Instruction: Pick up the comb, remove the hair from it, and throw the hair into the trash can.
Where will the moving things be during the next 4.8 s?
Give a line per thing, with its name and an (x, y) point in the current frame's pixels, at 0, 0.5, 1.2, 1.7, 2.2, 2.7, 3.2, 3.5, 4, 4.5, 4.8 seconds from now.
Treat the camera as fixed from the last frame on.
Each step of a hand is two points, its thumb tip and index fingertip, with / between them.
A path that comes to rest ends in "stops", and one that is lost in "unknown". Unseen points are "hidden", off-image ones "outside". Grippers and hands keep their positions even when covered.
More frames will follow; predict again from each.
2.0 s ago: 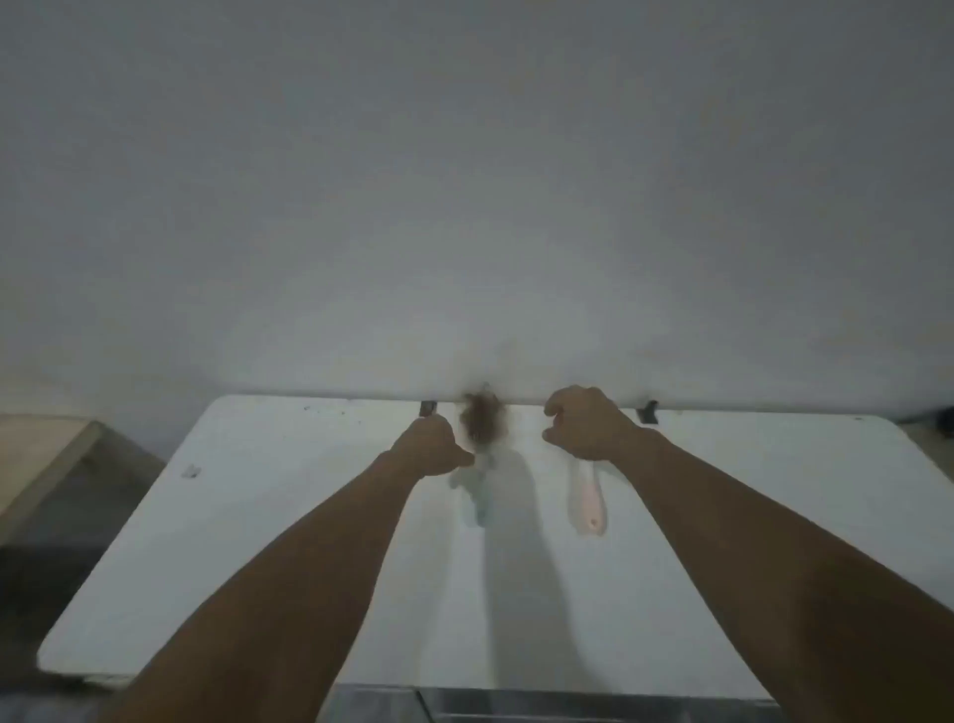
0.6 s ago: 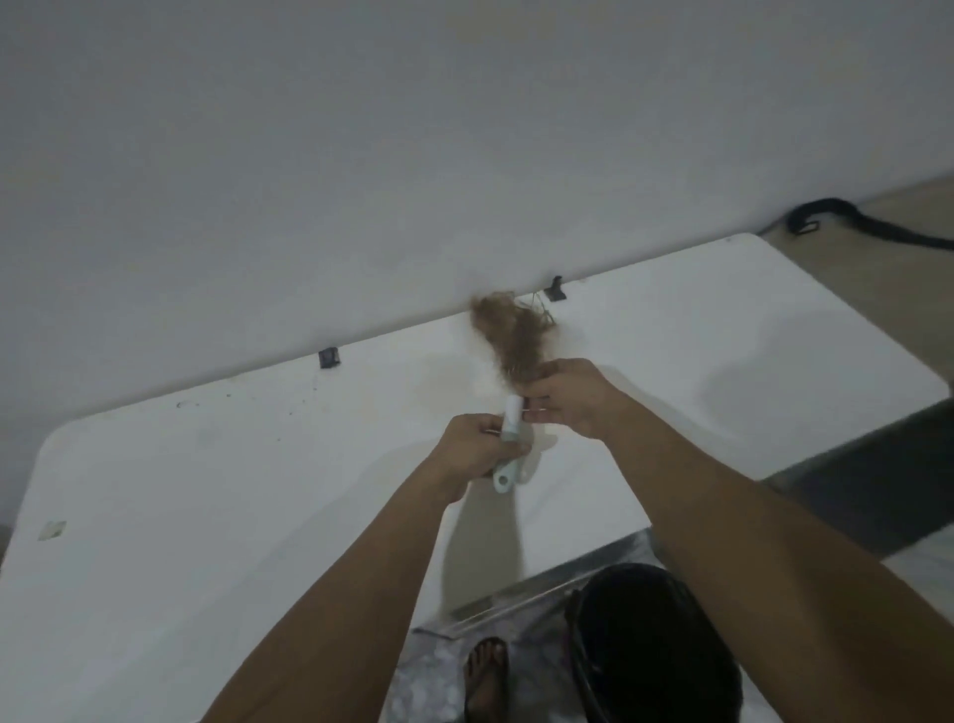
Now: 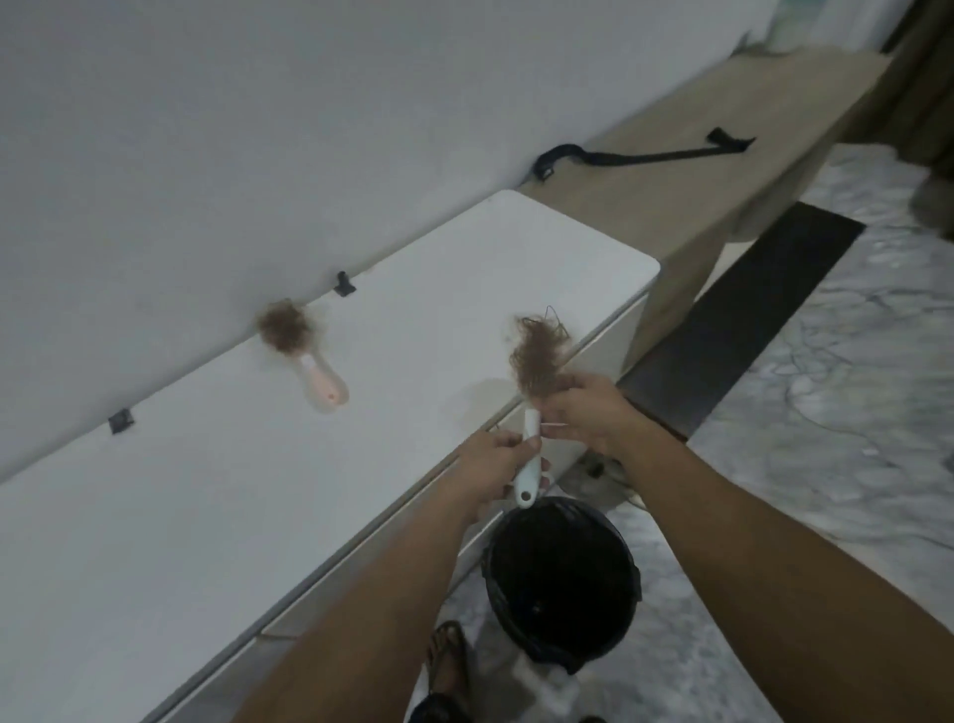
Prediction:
mint green hairbrush: (532, 417) (585, 488) (568, 573) (571, 570) (555, 575) (549, 559) (543, 556) (542, 560) (534, 563) (538, 570) (538, 559)
clump of brown hair: (538, 355) (600, 439) (588, 545) (598, 557) (585, 563) (574, 554) (568, 554) (568, 552) (562, 548) stops
left hand: (537, 440)/(539, 448) (586, 507)/(591, 508) (566, 580)/(572, 578) (571, 582)/(579, 566) (576, 559)/(573, 576) (565, 554)/(546, 565) (561, 543)/(540, 556) (567, 546)/(549, 564) (566, 539)/(549, 560) (560, 545)/(560, 561) (567, 532)/(556, 553)
right hand: (531, 405)/(536, 392) (587, 476)/(594, 467) (573, 565)/(588, 554) (600, 584)/(615, 565) (595, 565)/(608, 546) (601, 559)/(600, 556) (604, 560)/(602, 555) (579, 554)/(578, 547) (584, 554)/(594, 547) (577, 558)/(571, 539) (573, 558)/(571, 551)

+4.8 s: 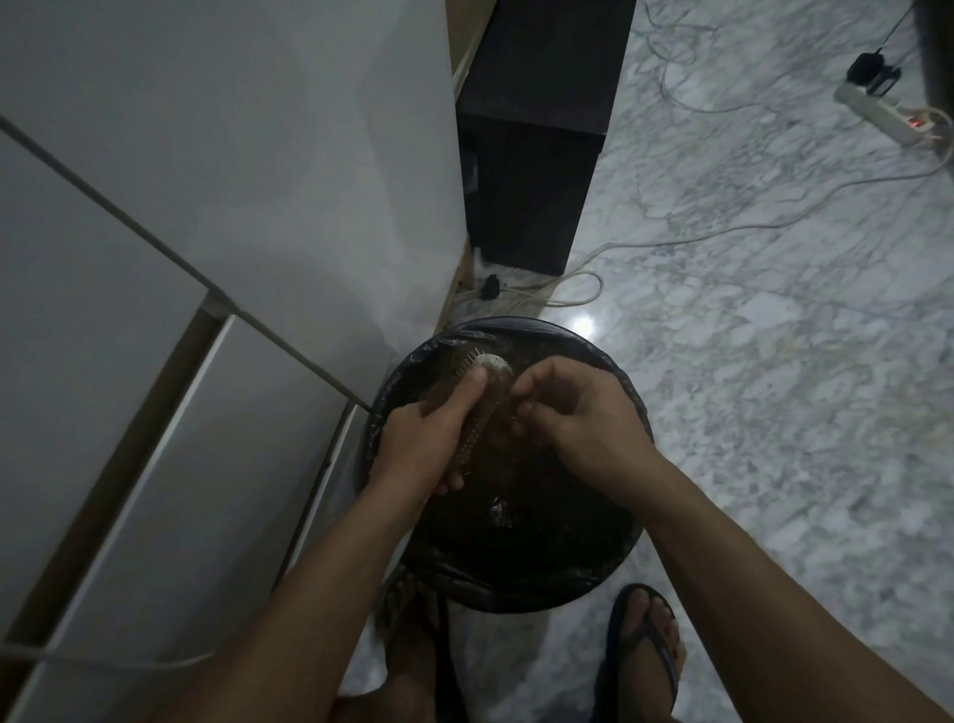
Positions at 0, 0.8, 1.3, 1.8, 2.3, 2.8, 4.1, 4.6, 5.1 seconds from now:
mint green hairbrush: (453, 455) (445, 433) (440, 430) (425, 439) (436, 441) (416, 437) (427, 406) (428, 427) (376, 401)
clump of brown hair: (486, 405) (489, 395) (480, 400) (484, 403) (487, 405) (465, 397) (456, 378) (455, 363) (378, 323)
left hand: (486, 366)/(485, 420) (474, 364)/(463, 413) (494, 383)/(468, 420) (495, 385)/(462, 415) (501, 397)/(475, 412) (475, 387)/(449, 407) (473, 362)/(452, 384) (494, 389)/(473, 386) (422, 334)/(409, 349)
right hand: (523, 409)/(512, 398) (586, 383)/(594, 364) (534, 405)/(552, 375) (571, 374)/(566, 361) (538, 401)/(529, 390) (599, 366)/(593, 364) (584, 408)/(569, 402) (545, 429)/(550, 459) (627, 408)/(637, 441)

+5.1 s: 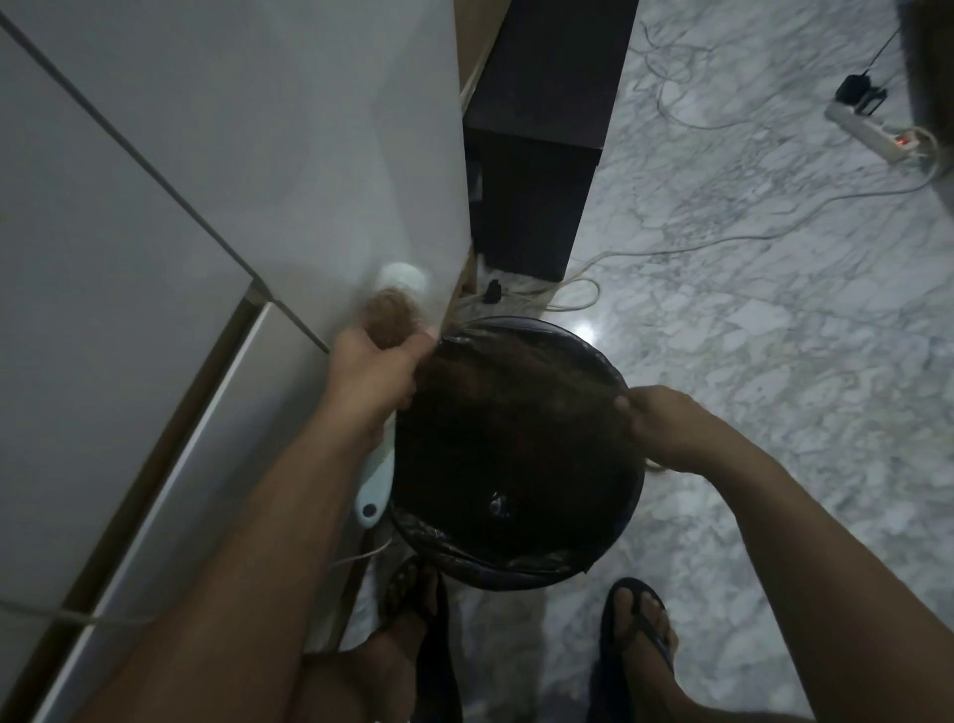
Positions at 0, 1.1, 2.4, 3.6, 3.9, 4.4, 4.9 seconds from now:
mint green hairbrush: (388, 388) (446, 399) (451, 402) (452, 400) (413, 400) (451, 398) (437, 397)
clump of brown hair: (391, 318) (463, 333) (458, 326) (460, 327) (428, 329) (485, 348) (457, 335)
left hand: (430, 327)/(418, 341) (504, 363)/(488, 372) (493, 357)/(492, 370) (475, 356)/(483, 358) (441, 349)/(447, 345) (482, 371)/(495, 350) (463, 353)/(457, 334)
right hand: (616, 399)/(626, 430) (546, 427)/(523, 413) (493, 444)/(483, 371) (517, 399)/(509, 400) (587, 373)/(582, 377) (491, 430)/(499, 349) (547, 379)/(538, 383)

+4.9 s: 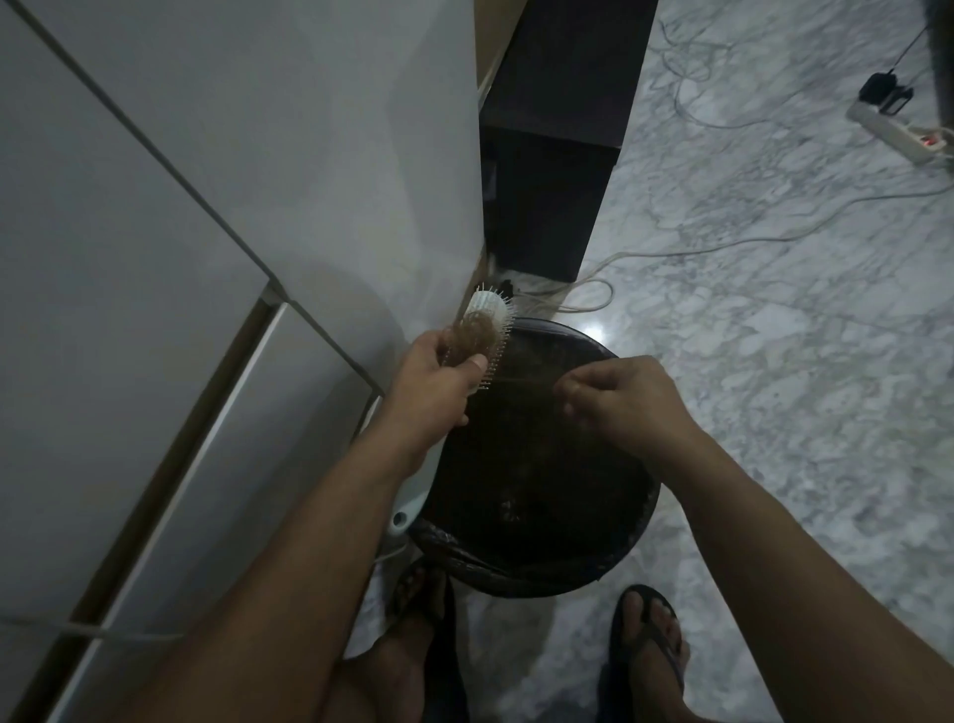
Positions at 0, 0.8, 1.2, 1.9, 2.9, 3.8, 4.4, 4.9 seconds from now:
mint green hairbrush: (452, 400) (467, 404) (458, 392) (422, 382) (477, 414) (477, 414) (468, 407) (461, 398)
clump of brown hair: (473, 337) (503, 359) (485, 348) (433, 312) (539, 381) (542, 389) (506, 384) (504, 373)
left hand: (479, 355)/(472, 336) (501, 356)/(505, 366) (485, 342)/(486, 358) (433, 306)/(441, 319) (519, 385)/(516, 393) (521, 391)/(512, 388) (507, 411)/(513, 389) (502, 389)/(493, 365)
right hand: (565, 383)/(555, 387) (496, 421)/(525, 377) (533, 408)/(522, 415) (615, 422)/(597, 427) (594, 342)/(587, 344) (602, 329)/(594, 332) (553, 385)/(560, 336) (541, 386)/(528, 403)

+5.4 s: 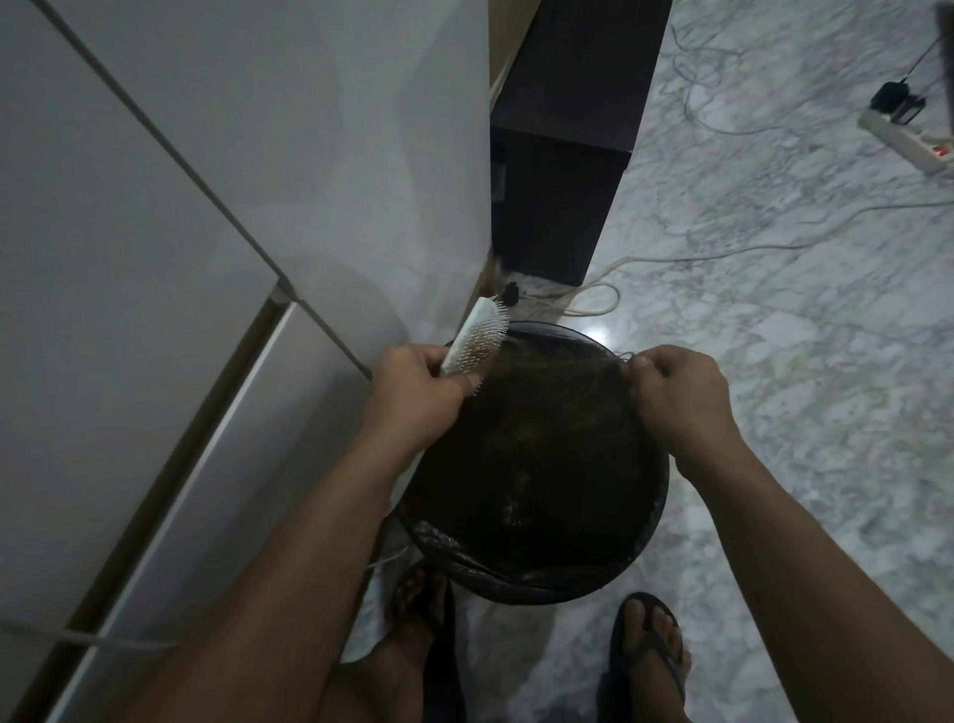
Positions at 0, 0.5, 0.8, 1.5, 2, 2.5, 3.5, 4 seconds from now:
mint green hairbrush: (444, 388) (488, 406) (477, 399) (497, 398) (484, 393) (502, 400) (486, 388) (504, 389)
clump of brown hair: (484, 361) (525, 380) (515, 357) (538, 369) (534, 337) (560, 355) (567, 400) hidden
left hand: (476, 377)/(468, 354) (506, 408)/(528, 376) (490, 397)/(505, 374) (503, 406)/(527, 375) (494, 398)/(509, 365) (514, 416)/(525, 379) (505, 401)/(509, 359) (515, 407)/(532, 359)
right hand: (639, 358)/(617, 371) (528, 394)/(526, 362) (615, 346)/(612, 340) (538, 380)/(538, 362) (629, 356)/(621, 346) (564, 366)/(557, 353) (569, 428)/(555, 388) (561, 378)/(543, 363)

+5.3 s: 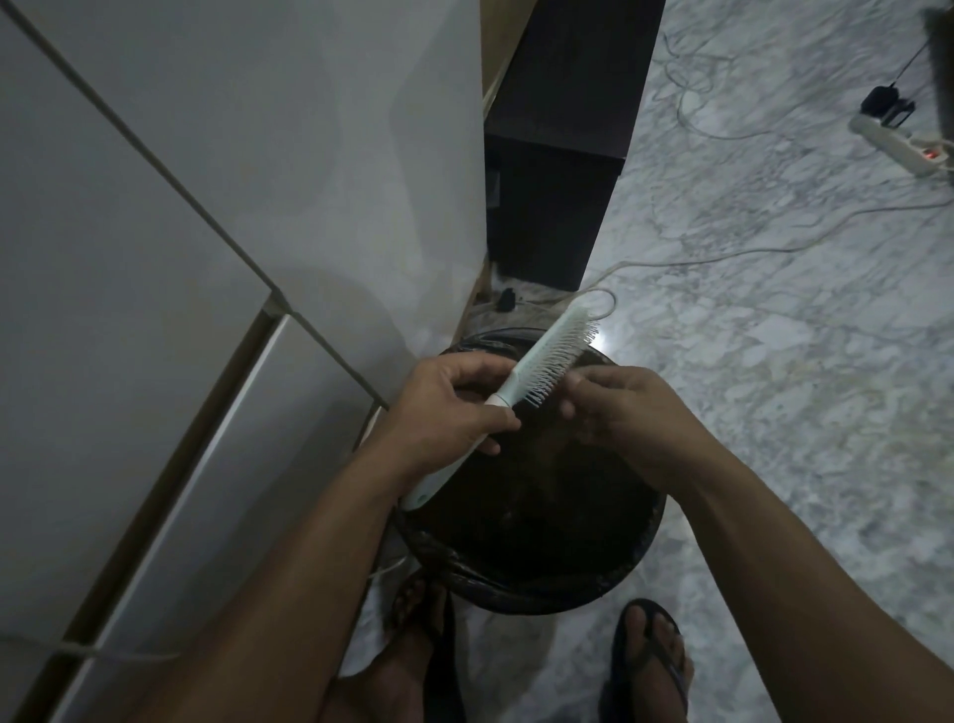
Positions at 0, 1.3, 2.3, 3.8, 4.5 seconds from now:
mint green hairbrush: (499, 402) (502, 416) (505, 424) (515, 434) (527, 439)
left hand: (517, 423)/(529, 374) (509, 424)/(524, 394) (520, 433)/(529, 402) (529, 443)/(537, 412) (536, 437)/(525, 415)
right hand: (566, 378)/(545, 395) (609, 348)/(602, 350) (551, 377)/(558, 362) (571, 379)/(570, 384) (599, 403)/(591, 405)

